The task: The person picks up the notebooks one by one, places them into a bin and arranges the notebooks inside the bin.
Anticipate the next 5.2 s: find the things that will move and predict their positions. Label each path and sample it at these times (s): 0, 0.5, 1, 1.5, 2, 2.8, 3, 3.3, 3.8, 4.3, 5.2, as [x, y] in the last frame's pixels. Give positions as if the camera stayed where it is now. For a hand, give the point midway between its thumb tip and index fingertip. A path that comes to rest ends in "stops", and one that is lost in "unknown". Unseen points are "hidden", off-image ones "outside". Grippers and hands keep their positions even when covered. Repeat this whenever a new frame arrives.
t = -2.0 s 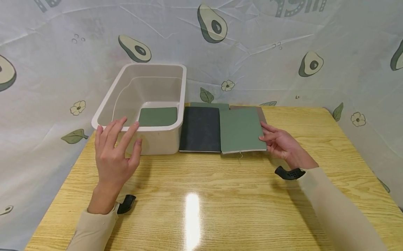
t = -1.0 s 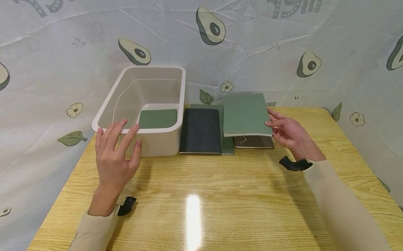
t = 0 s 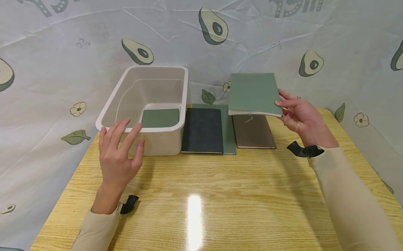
green notebook: [254, 93] [255, 86] [257, 79] [259, 69] [261, 63] [252, 63] [248, 64] [241, 63] [227, 66] [216, 67] [199, 70]
right hand: [272, 95] [273, 87] [276, 80] [280, 72] [284, 66] [275, 66] [271, 66] [263, 65] [247, 68] [234, 68] [219, 70]

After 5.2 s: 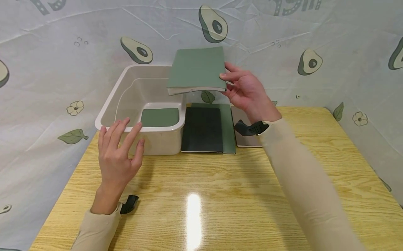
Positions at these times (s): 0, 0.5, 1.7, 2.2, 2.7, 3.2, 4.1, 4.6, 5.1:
green notebook: [198, 68] [187, 71] [164, 76] [156, 78] [155, 84] [152, 92] [157, 104] [162, 116] [162, 116]
right hand: [219, 68] [207, 70] [182, 73] [173, 75] [172, 79] [164, 84] [160, 93] [158, 94] [161, 86]

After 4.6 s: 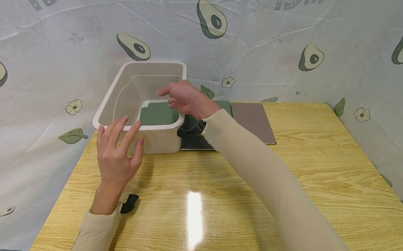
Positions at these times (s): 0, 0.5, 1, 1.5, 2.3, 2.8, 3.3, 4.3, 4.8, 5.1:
right hand: [156, 92] [159, 84] [156, 83] [157, 88] [173, 98] [187, 95] [217, 92] [256, 94] [251, 98] [245, 108]

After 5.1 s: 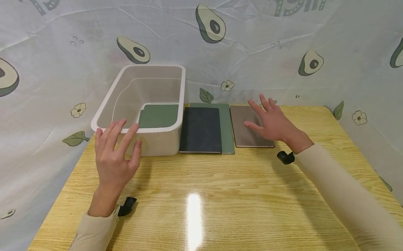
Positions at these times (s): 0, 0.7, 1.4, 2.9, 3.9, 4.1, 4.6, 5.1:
right hand: [243, 112] [237, 127] unknown

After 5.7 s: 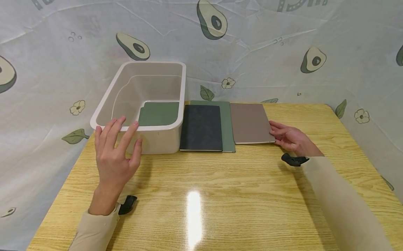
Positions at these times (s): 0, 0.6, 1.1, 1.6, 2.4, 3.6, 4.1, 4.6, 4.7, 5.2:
brown notebook: [252, 123] [252, 123] [252, 123] [252, 123] [252, 123] [256, 106] [259, 93] [260, 83] [260, 81] [263, 73]
right hand: [265, 126] [265, 127] [265, 127] [265, 126] [265, 127] [271, 110] [276, 99] [278, 89] [278, 87] [282, 79]

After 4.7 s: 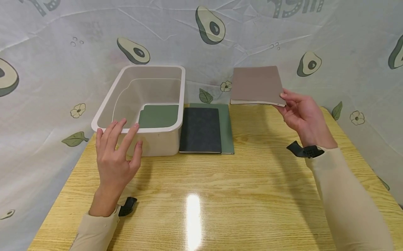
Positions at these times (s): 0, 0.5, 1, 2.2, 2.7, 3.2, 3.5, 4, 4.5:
brown notebook: [257, 85] [259, 77] [258, 68] [255, 52] [251, 54] [242, 54] [233, 56] [214, 57] [198, 59]
right hand: [274, 90] [278, 83] [278, 75] [279, 60] [274, 62] [263, 61] [253, 62] [234, 62] [215, 63]

